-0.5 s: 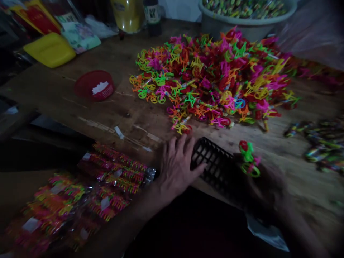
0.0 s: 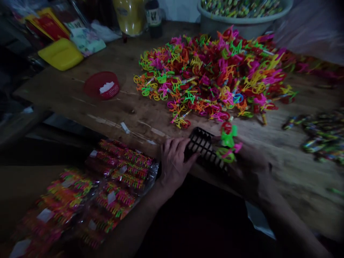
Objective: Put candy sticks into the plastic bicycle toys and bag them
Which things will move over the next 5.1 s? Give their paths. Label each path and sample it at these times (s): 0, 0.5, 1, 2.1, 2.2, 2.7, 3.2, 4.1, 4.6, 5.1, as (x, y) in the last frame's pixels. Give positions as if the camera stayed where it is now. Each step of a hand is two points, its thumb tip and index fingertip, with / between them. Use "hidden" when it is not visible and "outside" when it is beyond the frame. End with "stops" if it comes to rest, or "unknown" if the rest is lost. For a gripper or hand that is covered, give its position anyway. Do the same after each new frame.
black plastic slotted rack: (223, 161) (228, 162) (229, 167) (231, 164) (231, 164) (231, 157) (231, 154) (236, 164) (232, 170) (230, 153)
green toy bicycle with pink handlebars: (228, 142) (204, 143) (215, 148) (185, 146) (187, 142) (188, 145) (186, 143) (190, 145) (191, 146) (188, 144)
left hand: (200, 154)/(192, 142) (196, 154)/(189, 147) (188, 153)/(188, 147) (184, 153)/(186, 147) (186, 153)/(186, 146) (192, 149)/(190, 142) (194, 149)/(192, 143) (193, 149)/(192, 147) (193, 149)/(193, 146) (191, 147)/(191, 141)
right hand: (216, 151)/(212, 152) (207, 149)/(207, 148) (208, 154)/(206, 152) (191, 149)/(189, 149) (207, 155)/(203, 148) (235, 182)/(232, 174) (240, 176)/(240, 173) (224, 153)/(217, 136) (199, 140)/(188, 139) (209, 155)/(204, 142)

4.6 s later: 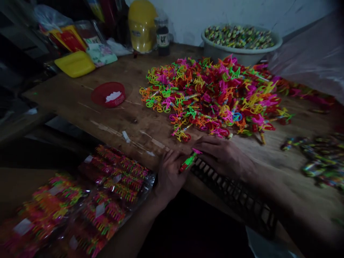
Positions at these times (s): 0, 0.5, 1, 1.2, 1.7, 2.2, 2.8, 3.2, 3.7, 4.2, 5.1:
black plastic slotted rack: (231, 190) (229, 170) stops
green toy bicycle with pink handlebars: (190, 160) (187, 158) (187, 157) (187, 157) (188, 160) (186, 155) (184, 155) (183, 169) (188, 174) (186, 174) (187, 182)
yellow toy bicycle with pink handlebars: hidden (180, 134) (180, 134) (180, 134) (180, 134) (199, 150) (215, 145) (228, 153) (240, 150) (215, 147) (204, 153)
left hand: (192, 163)/(192, 160) (190, 162)/(190, 155) (189, 161)/(188, 158) (187, 161)/(189, 158) (187, 162)/(188, 157) (189, 160)/(187, 153) (189, 159)/(188, 155) (188, 172)/(190, 167) (192, 176)/(193, 170) (191, 176)/(193, 170) (196, 171)/(206, 144)
right hand: (198, 156)/(187, 154) (208, 171)/(202, 157) (208, 172)/(203, 159) (209, 156)/(202, 147) (193, 136)/(188, 135) (213, 149)/(205, 148) (210, 153)/(210, 159) (216, 159)/(214, 161) (220, 152)/(216, 150) (209, 154)/(209, 162) (202, 156)/(200, 159)

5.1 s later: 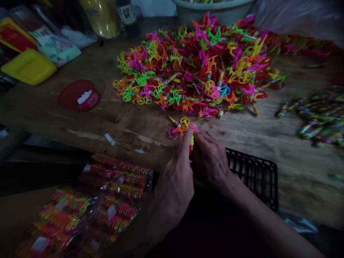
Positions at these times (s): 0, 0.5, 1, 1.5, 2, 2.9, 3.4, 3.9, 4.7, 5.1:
black plastic slotted rack: (234, 174) (234, 174) (228, 167) (233, 174) (234, 174) (235, 162) (235, 165) (236, 165) (240, 175) (241, 174)
green toy bicycle with pink handlebars: (177, 174) (176, 181) (179, 178) (181, 173) (183, 168) hidden hidden hidden (189, 151) (191, 149)
yellow toy bicycle with pink handlebars: (192, 140) (191, 134) (194, 133) (195, 127) (197, 136) (199, 122) (198, 129) (197, 128) (203, 129) (202, 130)
pink toy bicycle with yellow handlebars: hidden hidden (206, 110) (209, 119) (223, 120) (216, 148) (224, 167) (206, 158) (196, 154) (198, 155)
left hand: (185, 161)/(191, 130) (197, 140)/(191, 112) (199, 137)/(204, 116) (205, 129)/(197, 108) (198, 124)/(202, 113) (204, 127)/(199, 117) (199, 140)/(195, 125) (197, 141)/(196, 125) (208, 158)/(193, 126) (205, 159)/(194, 125)
right hand: (192, 142)/(190, 146) (195, 144)/(190, 145) (217, 116)/(213, 115) (218, 118)/(213, 116) (226, 130)/(226, 127) (228, 158)/(226, 154) (222, 171)/(215, 168) (201, 163)/(192, 161) (195, 162)/(188, 155) (206, 159)/(205, 146)

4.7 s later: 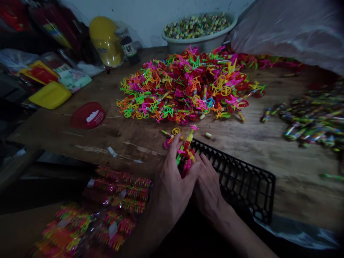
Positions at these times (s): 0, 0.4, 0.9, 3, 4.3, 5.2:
black plastic slotted rack: (231, 179) (228, 176) (232, 181) (139, 182) (210, 158) (212, 158)
green toy bicycle with pink handlebars: (179, 158) (181, 156) (181, 157) hidden hidden (160, 161)
yellow toy bicycle with pink handlebars: (190, 138) (190, 139) (192, 138) (105, 159) (172, 132) (171, 135)
pink toy bicycle with yellow handlebars: (188, 161) (188, 162) (184, 160) (84, 188) hidden hidden
orange toy bicycle with pink wheel: (172, 138) (172, 138) (172, 138) hidden (228, 142) (189, 128)
left hand: (196, 164)/(181, 135) (194, 164)/(182, 135) (188, 160)/(184, 134) (94, 175)/(96, 162) (172, 137)/(171, 116) (174, 146)/(156, 123)
right hand: (188, 169)/(182, 163) (197, 165)/(195, 153) (191, 152)/(186, 153) (165, 136)/(159, 133) (233, 153)/(230, 152) (187, 137)/(181, 134)

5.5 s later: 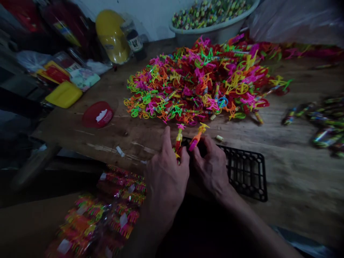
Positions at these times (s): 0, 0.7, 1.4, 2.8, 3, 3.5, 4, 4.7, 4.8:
orange toy bicycle with pink wheel: (197, 137) (191, 139) (184, 137) (187, 141) stops
green toy bicycle with yellow handlebars: (176, 111) (176, 111) (176, 111) (176, 111) (178, 108) (216, 151) (196, 161) (188, 170) (185, 170)
orange toy bicycle with lime wheels: hidden hidden hidden hidden hidden (151, 113) (150, 113) (148, 148) (145, 152)
left hand: (182, 149)/(169, 129) (180, 150)/(173, 132) (183, 152)/(175, 132) (167, 117)/(170, 105) (164, 117)/(168, 107) (157, 111)/(155, 110) (155, 111)/(153, 107) (139, 130)/(147, 122) (133, 130)/(146, 124)
right hand: (196, 146)/(192, 145) (193, 146)/(187, 145) (187, 144)/(185, 145) (191, 116)/(187, 116) (189, 109)/(189, 113) (218, 159)/(212, 154) (193, 168)/(192, 172) (191, 176)/(185, 172) (191, 175)/(185, 175)

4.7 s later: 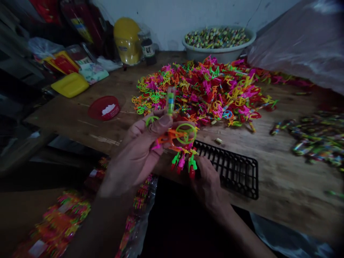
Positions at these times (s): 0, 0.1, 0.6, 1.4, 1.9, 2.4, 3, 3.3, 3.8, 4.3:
orange toy bicycle with lime wheels: (171, 133) (171, 134) (177, 173) (186, 164) (164, 157) (170, 160) (177, 172) (207, 194) (212, 153) (216, 143)
left hand: (169, 116)/(172, 113) (167, 114)/(173, 113) (178, 173)/(179, 170) (186, 162)/(188, 160) (153, 147)/(163, 148) (157, 150)/(167, 151) (179, 162)/(177, 151) (225, 185)/(212, 171) (207, 129)/(212, 115) (199, 129)/(208, 128)
right hand: (194, 170)/(189, 165) (193, 169)/(188, 168) (202, 160)/(199, 151) (199, 148)/(195, 151) (189, 165)/(186, 161) (191, 164)/(187, 164) (224, 169)/(216, 158) (220, 184)/(201, 167) (221, 158)/(216, 154) (215, 150)/(210, 152)

